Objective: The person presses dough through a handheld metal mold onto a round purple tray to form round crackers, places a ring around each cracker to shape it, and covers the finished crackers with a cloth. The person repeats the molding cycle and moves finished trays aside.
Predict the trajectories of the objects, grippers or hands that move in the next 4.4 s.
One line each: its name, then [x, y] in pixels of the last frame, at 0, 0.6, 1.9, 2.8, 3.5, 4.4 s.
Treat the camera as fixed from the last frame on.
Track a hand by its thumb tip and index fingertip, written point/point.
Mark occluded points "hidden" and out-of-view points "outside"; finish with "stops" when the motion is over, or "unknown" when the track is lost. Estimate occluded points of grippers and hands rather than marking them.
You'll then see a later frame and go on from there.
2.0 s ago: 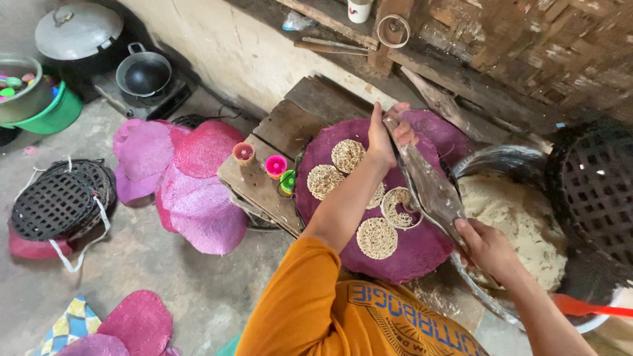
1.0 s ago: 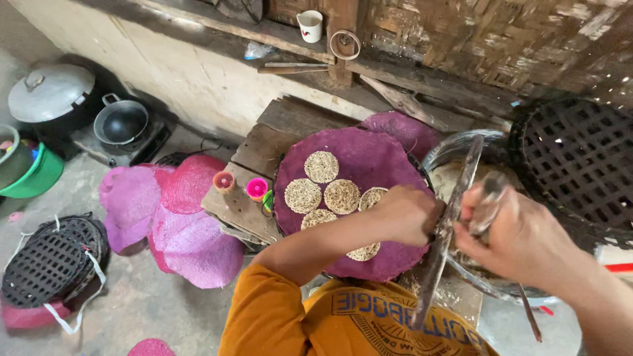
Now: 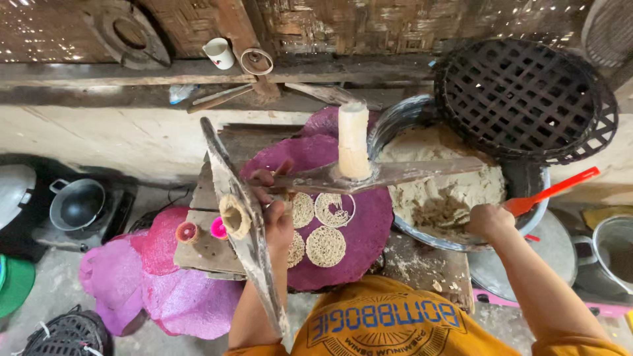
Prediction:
dough press barrel with handles: [237, 218] [235, 221] [353, 212] [389, 180] [406, 184] [402, 181]
wooden press plunger: [354, 170] [348, 174] [399, 226] [417, 219] [429, 223] [423, 224]
wooden dough spatula: [463, 218] [518, 198] [487, 165] [471, 164] [523, 168] [521, 164]
left hand: [284, 209]/[266, 201] [283, 209]/[264, 204] [348, 189]/[363, 192] [392, 177]/[385, 159] [408, 188]/[396, 164] [404, 191]/[394, 170]
right hand: [469, 225]/[475, 218] [473, 164]/[476, 160] [517, 185]/[501, 187] [518, 177]/[492, 157] [453, 192]/[445, 179] [455, 191]/[442, 176]

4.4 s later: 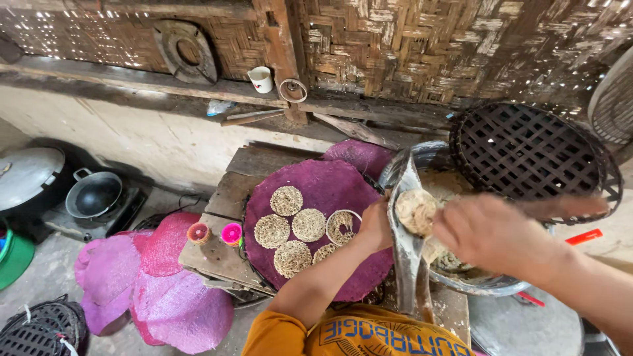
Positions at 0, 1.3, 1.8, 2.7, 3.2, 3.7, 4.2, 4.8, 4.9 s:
dough press barrel with handles: [409, 220] [411, 215] [412, 212] [354, 185] [354, 224] [371, 240] [366, 225] [361, 213] [365, 223]
wooden press plunger: [425, 265] [448, 255] [444, 259] [409, 238] [437, 228] [428, 208] [403, 212] [397, 194] [409, 194]
wooden dough spatula: [524, 210] [460, 225] [468, 213] [503, 222] hidden hidden hidden hidden hidden
left hand: [410, 229]/[403, 208] [424, 213]/[416, 190] [404, 189]/[411, 185] [379, 183]/[378, 175] [357, 216]/[371, 186] [375, 249]/[373, 218] [375, 240]/[368, 218] [348, 222]/[360, 178] [307, 185]/[316, 112]
right hand: [461, 232]/[450, 215] [458, 234]/[457, 231] [473, 224]/[487, 226] [506, 241]/[518, 237] [472, 239]/[424, 224] [441, 209]/[414, 209] [399, 259]/[413, 197] [438, 245]/[396, 229] [456, 244]/[399, 242]

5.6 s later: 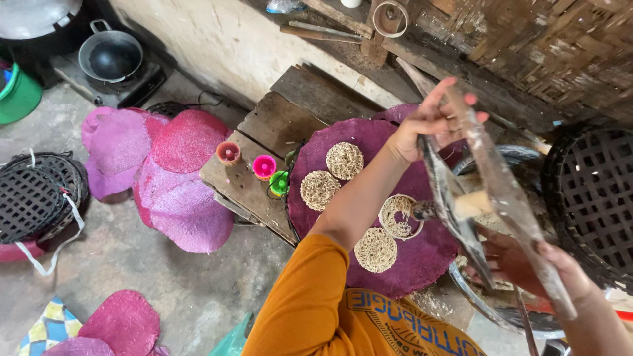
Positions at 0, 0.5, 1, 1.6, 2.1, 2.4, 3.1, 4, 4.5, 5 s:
dough press barrel with handles: [450, 208] [438, 212] [414, 216] [442, 189] [416, 207] [423, 207] [424, 215] [299, 240] [291, 240] [300, 249]
wooden press plunger: [506, 198] [474, 202] [445, 207] [488, 179] [457, 195] [453, 195] [452, 205] [268, 204] [253, 215] [262, 217]
white shaping ring: [402, 217] [402, 217] [402, 217] [402, 217] [402, 217] [402, 217] [402, 217] [389, 210] [417, 207] [416, 251]
left hand: [445, 125]/[458, 76] [394, 102]/[418, 99] [373, 102]/[397, 106] [429, 175]/[448, 154] [354, 82]/[411, 69] [368, 95]/[409, 88] [378, 101]/[415, 100] [299, 196]/[298, 181] [289, 206]/[294, 188] [291, 208]/[302, 188]
right hand: [538, 245]/[473, 225] [504, 247]/[474, 250] [473, 254]/[448, 253] [503, 247]/[475, 223] [484, 236]/[449, 231] [484, 234]/[460, 242] [481, 245]/[461, 252] [402, 199]/[410, 199] [430, 202]/[428, 202] [431, 242]/[437, 242]

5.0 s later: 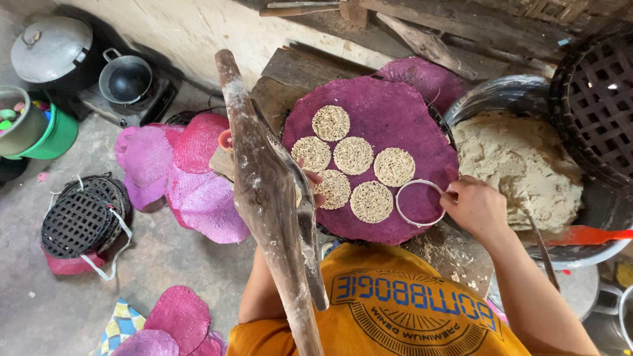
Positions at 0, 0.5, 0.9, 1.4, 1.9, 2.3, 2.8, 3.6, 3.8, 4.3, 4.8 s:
dough press barrel with handles: [308, 218] [304, 215] [308, 218] [305, 221] [312, 228] [312, 222] [303, 201] [389, 203] [379, 209] [380, 195] [360, 201]
wooden press plunger: [267, 193] [263, 190] [268, 192] [265, 203] [271, 208] [272, 207] [324, 181] [414, 184] [404, 190] [403, 182] [386, 194]
white shaping ring: [420, 203] [410, 211] [410, 211] [410, 211] [355, 222] [358, 220] stops
left hand: [292, 180]/[301, 161] [289, 183]/[297, 164] [289, 180]/[294, 162] [284, 185]/[290, 169] [287, 186]/[292, 173] [284, 184]/[291, 175] [331, 187]/[303, 156] [284, 129]/[319, 105] [273, 135]/[308, 111] [289, 120]/[322, 101] [276, 132]/[311, 120]
right hand: [446, 197]/[454, 197] [463, 165]/[470, 156] [449, 190]/[444, 194] [430, 239]/[428, 232] [386, 242]/[375, 233] [393, 234]/[381, 228] [406, 240]/[386, 205] [459, 196]/[444, 223] [444, 204]/[439, 231] [452, 200]/[464, 222] [430, 221]/[432, 223]

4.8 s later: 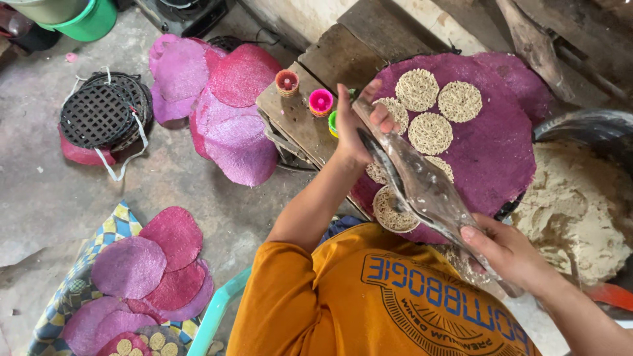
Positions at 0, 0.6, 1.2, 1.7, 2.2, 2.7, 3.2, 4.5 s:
dough press barrel with handles: [398, 188] [415, 170] [351, 186] [348, 182] [354, 184] [417, 155] [505, 172] [319, 136]
wooden press plunger: [427, 190] [441, 161] [320, 163] [319, 169] [325, 162] [452, 137] [609, 255] [486, 147]
white shaping ring: [397, 209] [397, 209] [387, 207] [452, 183] [458, 201] [502, 217] stops
round purple tray with crackers: [443, 146] [443, 146] [443, 146] [443, 146] [443, 146] [443, 146] [443, 146] [422, 150]
left hand: [337, 88]/[378, 88] [424, 184]/[422, 137] [327, 152]/[332, 125] [328, 153]/[334, 123] [336, 156]/[340, 121] [435, 170]/[427, 133] [476, 157]/[476, 160] [366, 150]/[357, 133]
right hand: [463, 230]/[459, 232] [480, 217]/[456, 207] [409, 206]/[419, 208] [475, 188]/[481, 189] [477, 205]/[488, 208] [544, 161]/[575, 117] [625, 206]/outside [464, 177]/[477, 169]

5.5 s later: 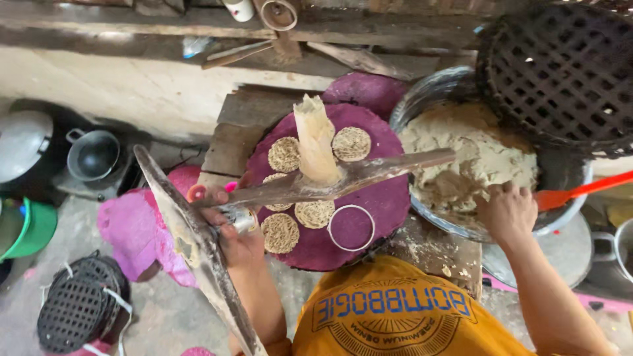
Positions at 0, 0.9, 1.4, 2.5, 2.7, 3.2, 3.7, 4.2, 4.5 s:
dough press barrel with handles: [193, 247] [259, 228] [284, 214] [427, 171] [413, 154] [440, 168] [423, 156] [395, 144] [392, 148]
wooden press plunger: [321, 178] [372, 212] [380, 215] [432, 195] [439, 193] [442, 194] [446, 195] [421, 200] [430, 204]
wooden dough spatula: [487, 196] [483, 189] [481, 185] [628, 216] [516, 169] [572, 163] [519, 152] [538, 136] [513, 153]
left hand: [230, 229]/[208, 204] [310, 224]/[295, 220] [322, 217]/[313, 198] [425, 175]/[420, 148] [410, 156]/[401, 132] [430, 178]/[429, 153] [418, 161]/[409, 146] [403, 150]/[401, 138] [416, 161]/[420, 145]
right hand: [475, 198]/[492, 193] [473, 173]/[482, 173] [469, 189]/[464, 187] [484, 188]/[477, 169] [547, 176]/[536, 156] [519, 169]/[521, 153] [568, 161]/[563, 142] [572, 132]/[586, 112] [536, 154]/[553, 135]

